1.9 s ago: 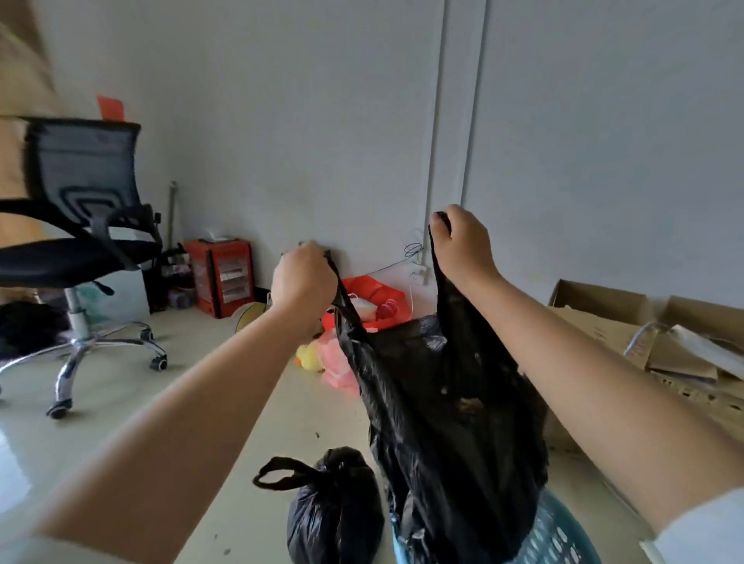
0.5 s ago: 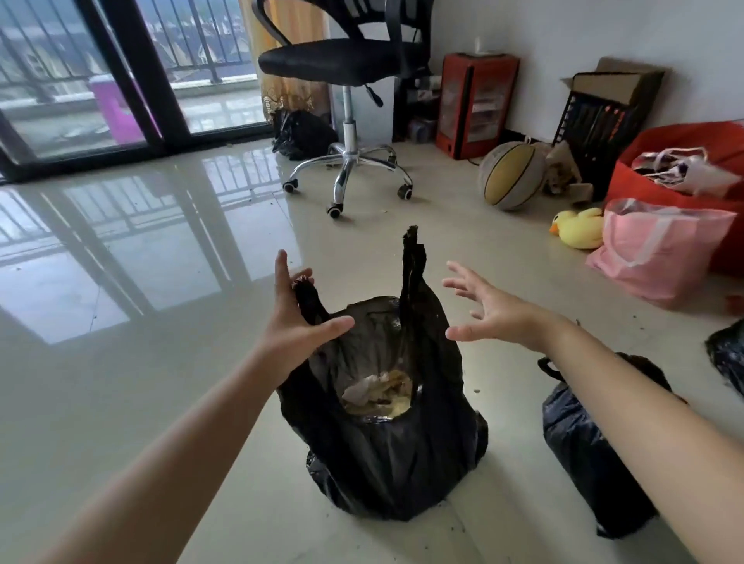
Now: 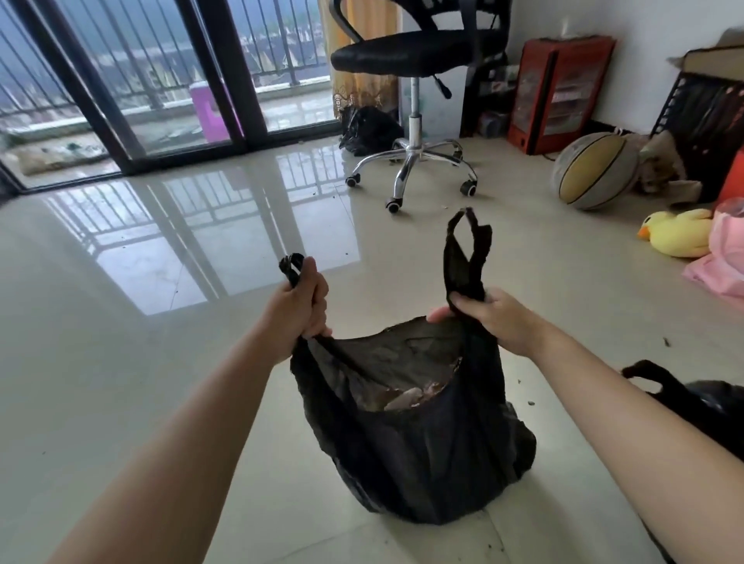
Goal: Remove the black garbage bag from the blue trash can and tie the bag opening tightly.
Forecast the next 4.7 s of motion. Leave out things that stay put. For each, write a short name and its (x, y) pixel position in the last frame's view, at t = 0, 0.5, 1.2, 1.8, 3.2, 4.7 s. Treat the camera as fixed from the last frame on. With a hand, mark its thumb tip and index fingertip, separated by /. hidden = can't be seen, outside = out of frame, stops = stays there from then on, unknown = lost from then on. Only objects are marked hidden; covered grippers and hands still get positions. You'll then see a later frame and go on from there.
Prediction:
black garbage bag: (418, 424) (402, 434) (420, 433) (414, 448) (422, 430) (429, 442)
left hand: (315, 256)/(319, 298) (299, 309)/(321, 304) (350, 327)/(366, 333) (399, 371)/(387, 370) (395, 322)/(388, 318) (339, 367)/(323, 396)
right hand: (442, 298)/(436, 322) (489, 301)/(492, 307) (466, 322)/(451, 320) (440, 333)/(435, 346) (424, 358)/(412, 326) (552, 319)/(554, 349)

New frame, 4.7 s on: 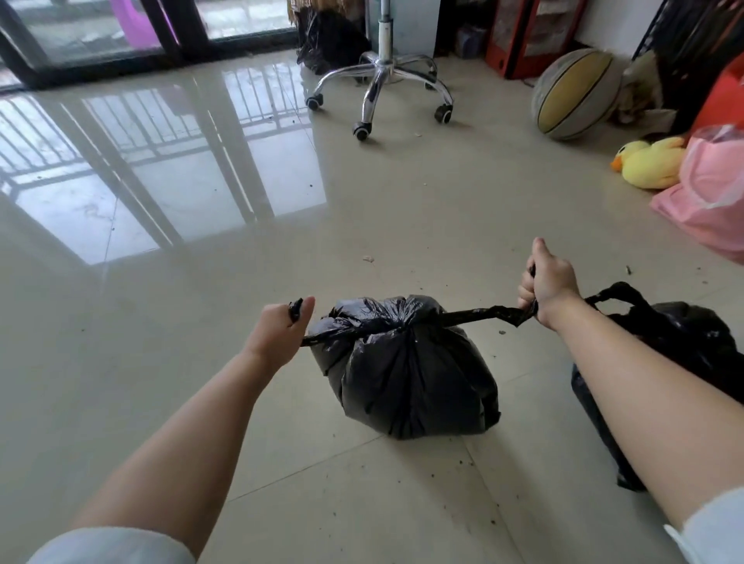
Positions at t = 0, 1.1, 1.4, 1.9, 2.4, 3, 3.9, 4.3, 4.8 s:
black garbage bag: (407, 370) (413, 384) (412, 394) (414, 383) (420, 385) (386, 366) (419, 390) (404, 392) (414, 392)
left hand: (308, 298)/(291, 328) (396, 286)/(403, 301) (421, 334)/(373, 298) (389, 296)/(381, 312) (398, 301)/(392, 325) (373, 316)/(379, 307) (366, 335)/(357, 322) (340, 308)/(345, 303) (366, 315)/(365, 312)
right hand: (537, 240)/(539, 271) (474, 265)/(464, 277) (448, 281)/(452, 285) (477, 294)/(464, 278) (462, 286)/(445, 288) (466, 354)/(466, 362) (403, 331)/(405, 335) (389, 330)/(396, 337) (408, 340)/(422, 346)

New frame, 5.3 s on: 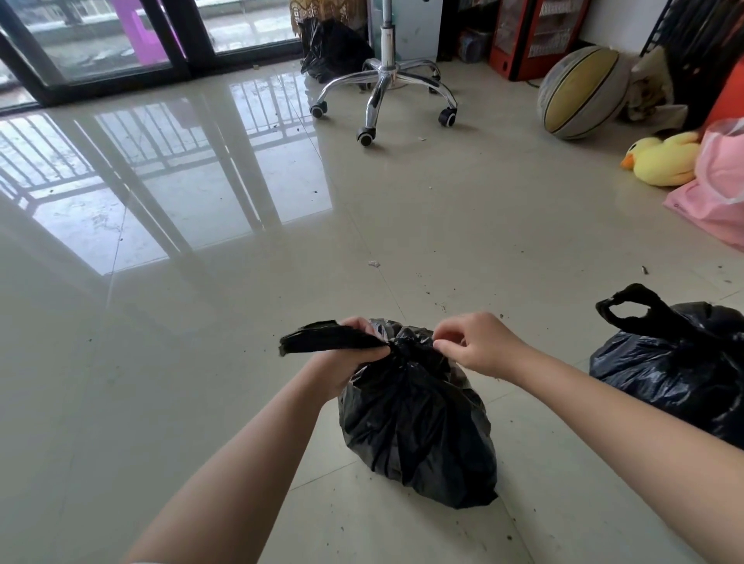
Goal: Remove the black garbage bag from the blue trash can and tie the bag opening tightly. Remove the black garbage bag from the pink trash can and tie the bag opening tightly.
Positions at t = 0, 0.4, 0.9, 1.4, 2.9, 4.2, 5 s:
black garbage bag: (418, 419) (420, 421) (418, 431) (414, 421) (463, 427) hidden hidden
black garbage bag: (677, 363) (677, 363) (677, 363) (677, 363) outside hidden hidden
left hand: (384, 357)/(373, 346) (365, 368)/(393, 357) (381, 381)/(380, 390) (346, 389)/(352, 390) (500, 270)/(501, 258) unknown
right hand: (431, 343)/(426, 344) (426, 353)/(417, 352) (416, 354)/(416, 353) (489, 395)/(464, 391) (654, 306)/(643, 307) unknown

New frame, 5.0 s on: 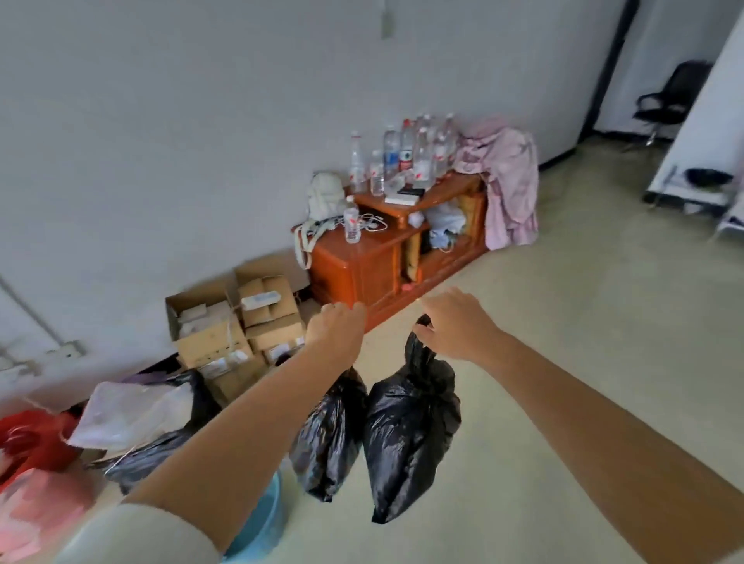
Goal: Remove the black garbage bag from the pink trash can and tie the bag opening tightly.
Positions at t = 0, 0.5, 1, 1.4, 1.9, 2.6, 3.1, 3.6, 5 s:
black garbage bag: (329, 436) (693, 412) outside outside outside outside outside outside outside
black garbage bag: (410, 430) outside outside outside outside outside outside outside outside
left hand: (342, 329)/(351, 313) outside outside outside outside outside outside outside outside
right hand: (409, 315)/(431, 321) outside outside outside outside outside outside outside outside

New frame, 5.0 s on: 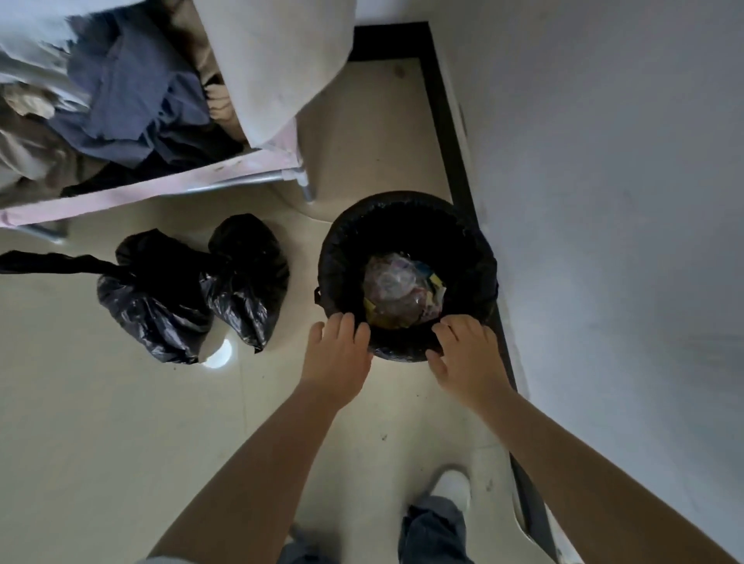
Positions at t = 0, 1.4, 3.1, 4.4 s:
black garbage bag: (407, 276) (405, 262) (407, 259) (33, 413)
left hand: (370, 345)/(362, 317) (366, 313)/(350, 294) (315, 232)/(326, 226) outside
right hand: (427, 352)/(433, 328) (476, 309)/(482, 305) (511, 283)/(512, 291) outside

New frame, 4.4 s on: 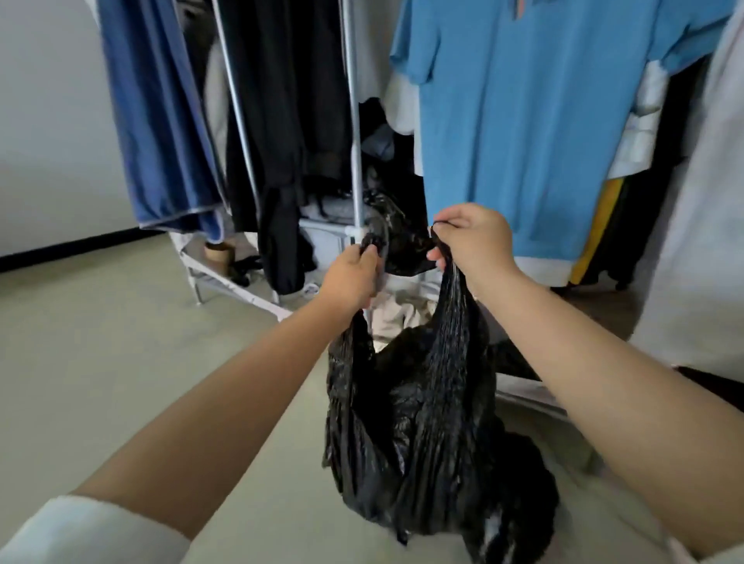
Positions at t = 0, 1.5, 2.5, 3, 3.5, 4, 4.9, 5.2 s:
black garbage bag: (409, 430) (258, 495) (251, 523) (258, 528) (258, 512) (252, 507) (258, 515) (270, 527)
left hand: (367, 245)/(374, 265) (233, 430)/(232, 424) (226, 487)/(216, 487) (206, 457)/(239, 472) (225, 468)/(228, 461) (208, 474)/(200, 470) (133, 500)/(158, 519) (169, 518)/(170, 555)
right hand: (439, 228)/(435, 222) (288, 410)/(286, 423) (239, 451)/(255, 460) (262, 486)/(258, 490) (254, 455)/(257, 459) (257, 442)/(247, 450) (328, 403)/(328, 414) (362, 422)/(357, 433)

